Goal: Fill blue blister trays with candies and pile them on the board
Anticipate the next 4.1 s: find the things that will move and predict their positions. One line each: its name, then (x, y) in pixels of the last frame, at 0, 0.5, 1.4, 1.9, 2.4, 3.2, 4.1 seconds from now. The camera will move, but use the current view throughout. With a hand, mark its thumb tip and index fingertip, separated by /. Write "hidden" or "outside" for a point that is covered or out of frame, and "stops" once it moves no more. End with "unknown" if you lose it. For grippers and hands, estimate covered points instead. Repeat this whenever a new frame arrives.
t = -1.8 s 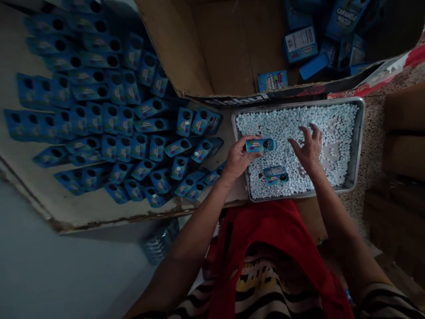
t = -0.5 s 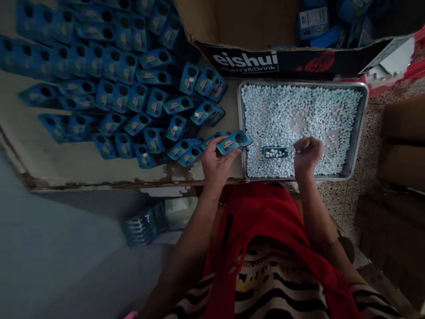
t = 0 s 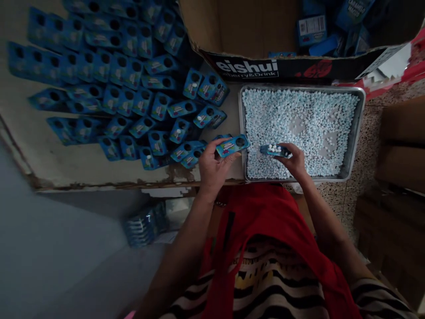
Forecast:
blue candy box: (232, 145) (236, 139) (79, 178) (16, 129) hidden hidden (44, 133)
blue candy box: (274, 151) (280, 147) (27, 87) outside (16, 81) stops
blue candy box: hidden hidden hidden hidden hidden outside (307, 49)
blue candy box: hidden hidden hidden hidden hidden outside (317, 112)
left hand: (240, 151)/(228, 141) (244, 145)/(233, 135) outside outside outside outside (308, 52)/(311, 23)
right hand: (273, 156)/(275, 148) (280, 152)/(281, 145) outside outside outside outside (331, 93)/(330, 99)

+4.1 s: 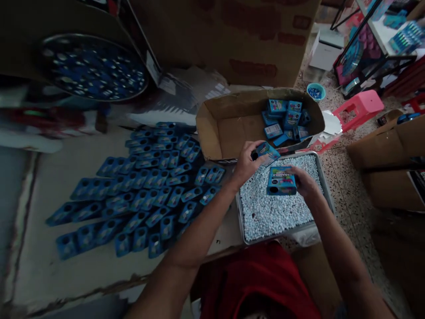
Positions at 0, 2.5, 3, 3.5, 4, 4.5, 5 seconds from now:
blue candy box: (266, 153) (246, 185) (263, 184) (269, 180) (269, 184) (269, 186) (265, 183)
blue candy box: (282, 181) (250, 191) (267, 190) (273, 188) (271, 192) (271, 194) (268, 189)
left hand: (266, 155)/(265, 143) (255, 192)/(247, 185) (271, 191)/(266, 188) (280, 194)/(268, 180) (274, 195)/(266, 181) (273, 196)/(267, 182) (274, 194)/(265, 179)
right hand: (285, 170)/(287, 171) (279, 179)/(276, 174) (285, 191)/(284, 183) (296, 184)/(293, 182) (298, 175)/(293, 176) (301, 169)/(288, 170) (289, 179)/(279, 183)

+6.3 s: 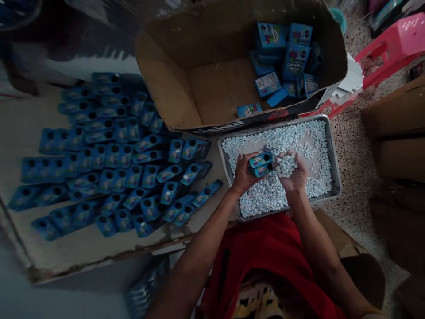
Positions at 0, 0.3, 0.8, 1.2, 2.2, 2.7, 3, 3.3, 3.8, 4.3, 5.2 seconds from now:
blue candy box: (257, 157) (257, 163) (237, 152) (246, 156) (249, 161) (252, 166) (248, 158) (262, 160) (263, 156) (249, 157) (235, 167)
blue candy box: (262, 166) (259, 171) (243, 161) (250, 165) (252, 172) (255, 181) stops
right hand: (295, 154)/(290, 155) (284, 149)/(276, 156) (272, 180)/(268, 171) (270, 166)/(270, 157) (281, 144)/(281, 145) (272, 155)/(275, 158) (290, 149)/(290, 154) (294, 130)/(288, 145) (286, 133)/(275, 146) (269, 170)/(270, 154) (286, 151)/(287, 160)

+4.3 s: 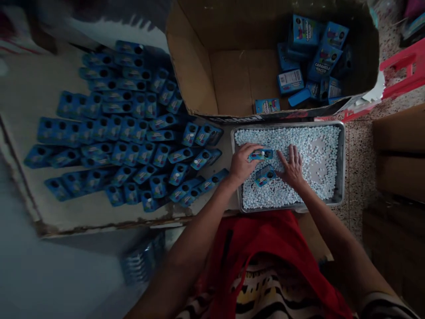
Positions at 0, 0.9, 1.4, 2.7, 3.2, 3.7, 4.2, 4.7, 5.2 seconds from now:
blue candy box: (261, 154) (247, 160) (268, 166) (207, 170) stops
blue candy box: (266, 175) (266, 175) (266, 175) (266, 175) (272, 173) (275, 172) (257, 161) (257, 163) (263, 166)
left hand: (260, 156)/(261, 147) (252, 166)/(247, 155) (270, 171)/(269, 162) (257, 182)/(262, 168) (273, 176)/(277, 161) (278, 176)/(280, 162) (263, 166)/(263, 153) (257, 169)/(260, 157) (260, 171)/(266, 161)
right hand: (276, 169)/(280, 153) (299, 155)/(298, 164) (290, 150)/(281, 166) (302, 173)/(304, 178) (309, 168)/(310, 175) (294, 163)/(287, 171) (285, 148)/(289, 142) (275, 160)/(277, 160) (264, 171)/(271, 164)

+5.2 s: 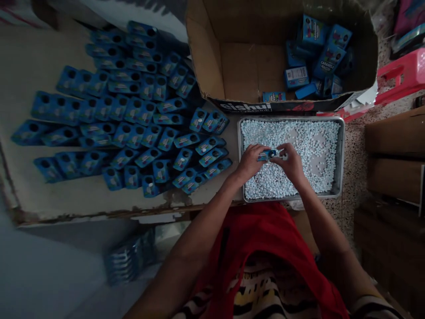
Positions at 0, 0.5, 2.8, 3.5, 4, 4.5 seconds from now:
blue candy box: (267, 155) (267, 156) (95, 186) stops
blue candy box: (274, 97) (274, 97) (274, 97) (283, 65) (271, 121) (268, 132)
blue candy box with white label: (296, 77) (296, 77) (292, 59) (297, 103) (289, 136) (282, 149)
left hand: (265, 160)/(271, 150) (268, 164)/(271, 152) (250, 88)/(255, 75) (290, 74)/(279, 64) (279, 140)/(272, 114) (272, 133)/(266, 127)
right hand: (270, 157)/(277, 151) (299, 145)/(299, 149) (288, 80)/(298, 53) (290, 122)/(297, 87) (281, 151)/(300, 121) (291, 150)/(293, 145)

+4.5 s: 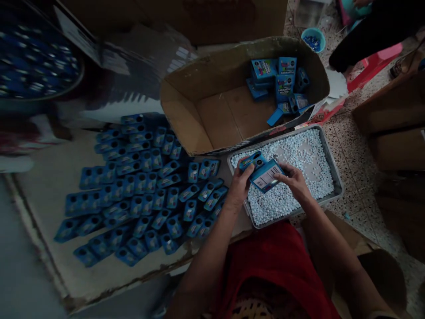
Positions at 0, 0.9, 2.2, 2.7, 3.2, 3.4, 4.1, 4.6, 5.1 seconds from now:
blue candy box: (251, 164) (239, 173) (243, 163) (257, 166) (271, 168) (269, 171) stops
blue candy box with white label: (267, 176) (252, 180) (254, 170) (269, 173) (284, 175) (277, 178) (274, 180) stops
left hand: (253, 166)/(249, 159) (252, 177)/(245, 173) (257, 172)/(245, 164) unknown
right hand: (274, 175)/(277, 166) (266, 183)/(260, 172) (312, 172)/(315, 165) (293, 171)/(295, 161) (303, 166)/(298, 163) (307, 165)/(304, 165) (307, 159)/(292, 163) (300, 159)/(288, 169) (296, 161)/(290, 158)

